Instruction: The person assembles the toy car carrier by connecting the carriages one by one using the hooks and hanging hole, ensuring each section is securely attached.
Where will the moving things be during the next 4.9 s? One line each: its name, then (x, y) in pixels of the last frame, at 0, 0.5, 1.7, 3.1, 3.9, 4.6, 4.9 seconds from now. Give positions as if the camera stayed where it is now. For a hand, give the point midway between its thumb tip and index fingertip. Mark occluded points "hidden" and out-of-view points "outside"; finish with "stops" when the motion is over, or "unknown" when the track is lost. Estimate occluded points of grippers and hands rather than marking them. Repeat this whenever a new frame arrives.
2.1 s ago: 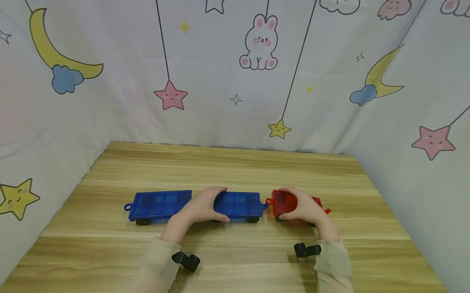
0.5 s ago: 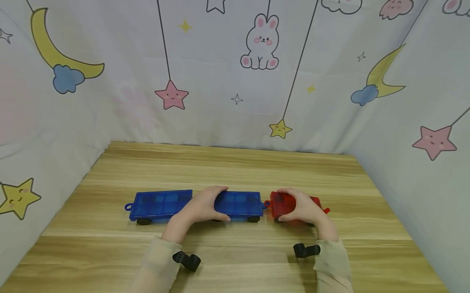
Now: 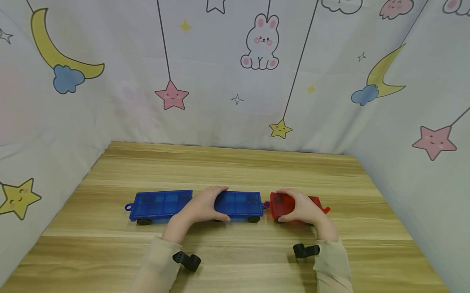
right hand: (272, 203) (272, 203) (265, 198) (218, 203) unknown

